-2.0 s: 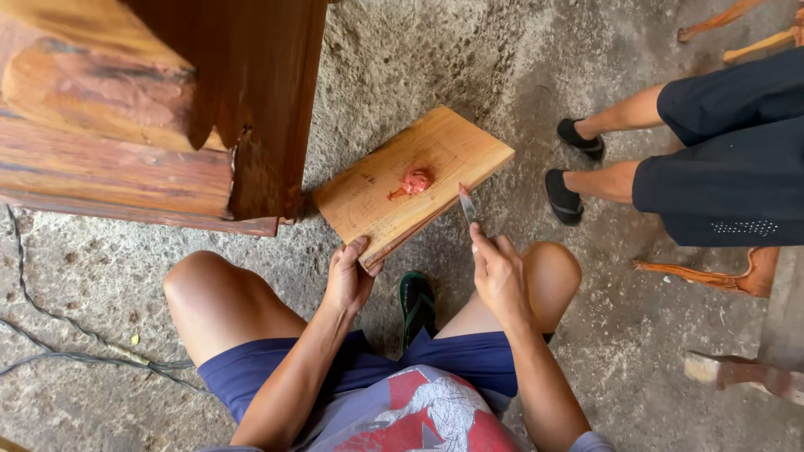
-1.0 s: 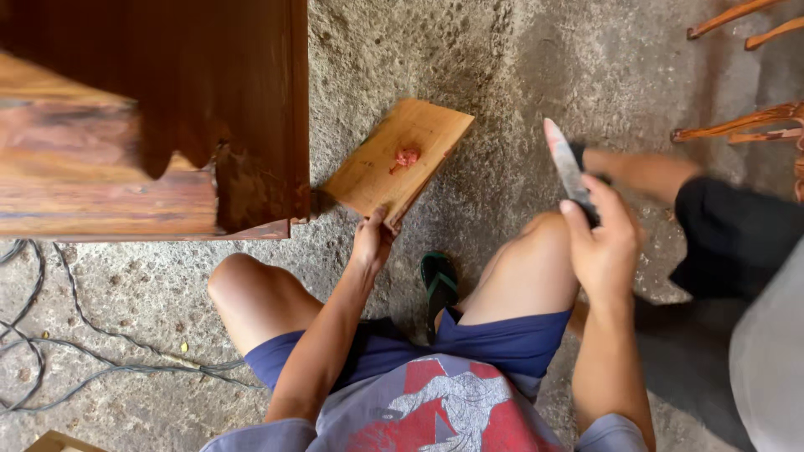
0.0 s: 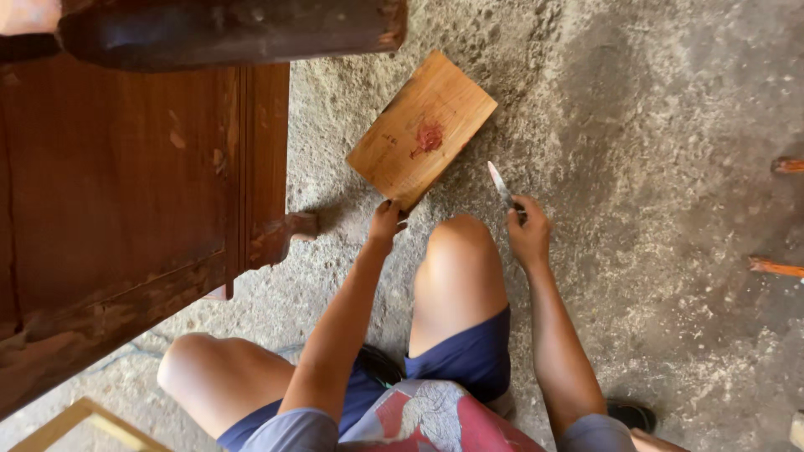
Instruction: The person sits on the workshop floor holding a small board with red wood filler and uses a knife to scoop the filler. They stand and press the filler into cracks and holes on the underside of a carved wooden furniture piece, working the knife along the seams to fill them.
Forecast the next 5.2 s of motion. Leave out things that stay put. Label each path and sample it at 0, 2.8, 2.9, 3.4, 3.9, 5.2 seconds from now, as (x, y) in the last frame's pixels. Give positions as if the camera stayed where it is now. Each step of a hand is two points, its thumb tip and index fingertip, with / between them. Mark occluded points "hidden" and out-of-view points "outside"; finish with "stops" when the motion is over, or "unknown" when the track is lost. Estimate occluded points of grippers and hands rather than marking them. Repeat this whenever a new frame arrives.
small wooden board with red filler: (422, 131) (404, 135) (404, 135) (404, 135) (408, 134) (362, 223)
knife with red-stained tip: (505, 192) (469, 147) (458, 140) (487, 136) (538, 200) (419, 256)
left hand: (405, 186)/(410, 189) outside outside (347, 242)/(339, 227) (387, 172)/(383, 184) (335, 300)/(335, 274)
right hand: (510, 201)/(515, 187) (464, 156)/(468, 146) (458, 155)/(463, 145) (481, 140)/(482, 136) (530, 210)/(533, 199) (444, 274)/(431, 259)

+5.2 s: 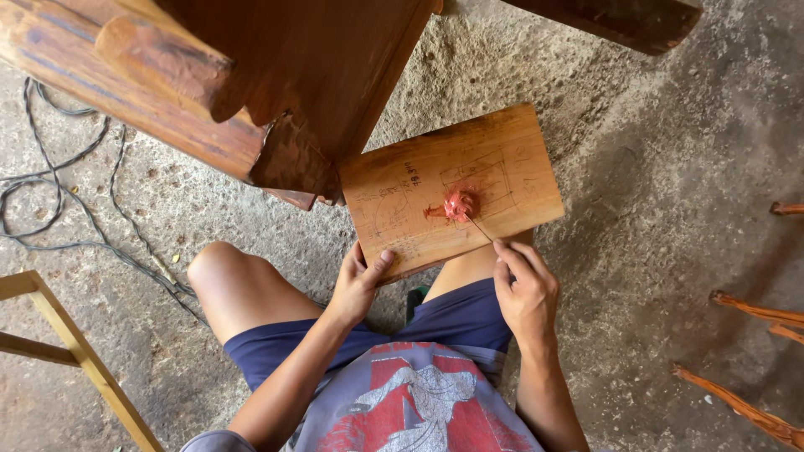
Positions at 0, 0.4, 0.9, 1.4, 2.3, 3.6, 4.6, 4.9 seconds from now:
small wooden board with red filler: (452, 191) (448, 188) (436, 194) (429, 212) (382, 214) (370, 213) (422, 205) (431, 204)
knife with red-stained tip: (487, 236) (483, 239) (469, 210) (354, 142) (365, 173) (363, 182) (332, 158) (340, 146)
left hand: (387, 253)/(388, 233) (389, 250)/(387, 230) (392, 240)/(389, 226) (375, 250)/(373, 239) (385, 234)/(381, 224) (380, 228)/(376, 214) stops
right hand: (503, 258)/(500, 241) (495, 257)/(493, 239) (468, 228)/(474, 218) (354, 168)/(356, 141) (360, 166)/(353, 138) (360, 178)/(355, 159) (317, 185)/(320, 160) (340, 178)/(345, 153)

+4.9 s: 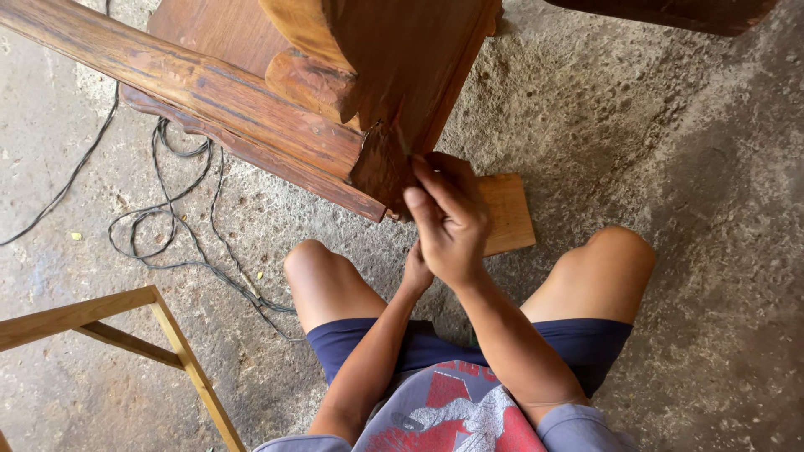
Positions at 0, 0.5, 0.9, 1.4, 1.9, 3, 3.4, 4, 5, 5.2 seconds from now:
small wooden board with red filler: (495, 218) (511, 206) (429, 213) (448, 219) (440, 221) (453, 223) (477, 222) (487, 217) (494, 215) (481, 215)
knife with red-stained tip: (412, 163) (423, 195) (425, 214) (451, 219) (437, 206) (440, 199) (434, 167) (400, 168) (422, 156) (391, 169)
right hand: (412, 193)/(417, 169) (425, 204)/(419, 178) (424, 198)/(417, 182) (449, 209)/(445, 193) (431, 189)/(424, 175) (429, 182)/(421, 166) (433, 184)/(433, 155) (402, 199)/(404, 178) (419, 179)/(416, 159) (406, 183)/(401, 159)

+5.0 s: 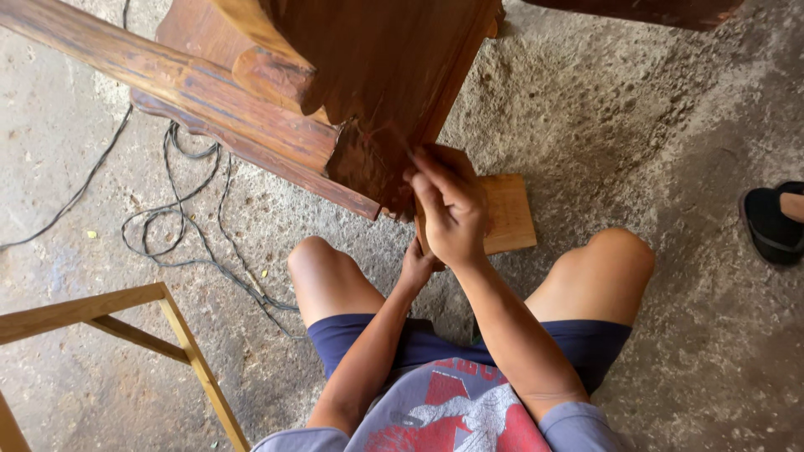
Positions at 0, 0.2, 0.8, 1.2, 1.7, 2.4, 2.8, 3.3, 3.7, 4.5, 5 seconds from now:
small wooden board with red filler: (495, 216) (482, 216) (491, 217) (490, 218) (472, 218) (491, 208) (494, 197) (503, 176) stops
knife with red-stained tip: (412, 156) (382, 168) (403, 144) (400, 122) (456, 192) (516, 239) (507, 231) (524, 204) (427, 108) (388, 84) (398, 82)
left hand: (440, 246)/(434, 231) (442, 243)/(437, 228) (442, 240)/(437, 229) (443, 240)/(438, 230) (442, 240)/(440, 233) (443, 245)/(445, 240) (453, 231)/(453, 224) (464, 230)/(463, 216) (323, 98)/(164, 111) (317, 65)/outside outside
right hand: (410, 178)/(406, 158) (397, 182)/(391, 158) (408, 154)/(402, 139) (409, 142)/(405, 129) (460, 205)/(459, 186) (526, 253)/(523, 240) (515, 244)/(514, 233) (523, 220)/(527, 208) (425, 136)/(428, 113) (384, 131)/(385, 99) (408, 116)/(409, 91)

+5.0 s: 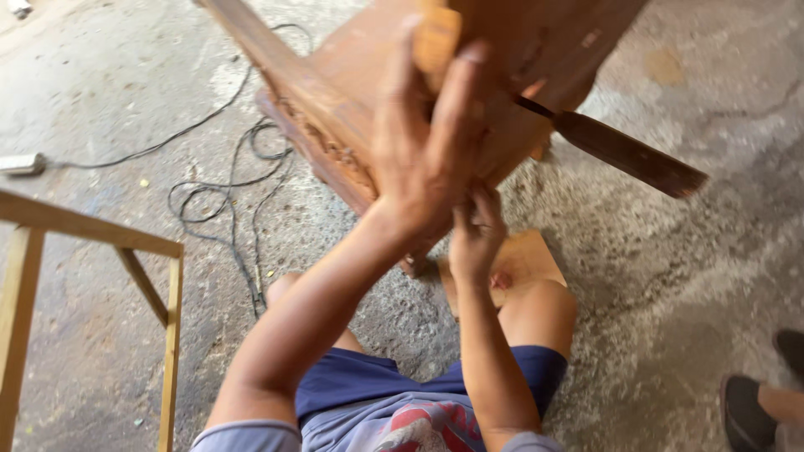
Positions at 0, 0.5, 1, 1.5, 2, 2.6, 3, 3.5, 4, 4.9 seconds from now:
knife with red-stained tip: (462, 167) (469, 168) (476, 169) (474, 167) (473, 167) (468, 170) (521, 249) (615, 287) (765, 368) hidden
left hand: (461, 101)/(467, 55) (472, 112)/(480, 72) (446, 115)/(450, 65) (443, 118)/(434, 60) (448, 108)/(432, 62) (445, 117)/(436, 65) (448, 112)/(453, 65) (434, 141)/(407, 100) (477, 112)/(467, 68) (434, 191)/(405, 95)
right hand: (459, 192)/(467, 176) (474, 201)/(483, 182) (465, 195)/(475, 173) (467, 194)/(474, 174) (473, 185)/(475, 170) (469, 181)/(470, 168) (516, 258)/(513, 244) (598, 302)/(595, 297) (730, 331)/(733, 335) unknown

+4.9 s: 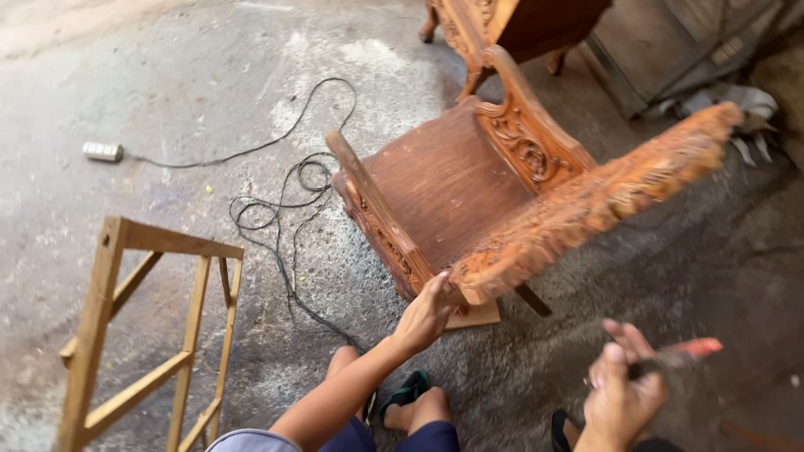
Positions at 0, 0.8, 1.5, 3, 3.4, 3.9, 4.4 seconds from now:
knife with red-stained tip: (663, 359) (604, 305) (567, 387) outside outside outside outside
left hand: (446, 309)/(444, 275) (318, 211)/(318, 176) (258, 152)/(263, 142) outside (296, 36)/(317, 49) (282, 38)/(308, 57) outside
right hand: (613, 348)/(629, 330) (553, 277)/(588, 284) (545, 343)/(582, 365) (3, 101)/outside outside outside outside

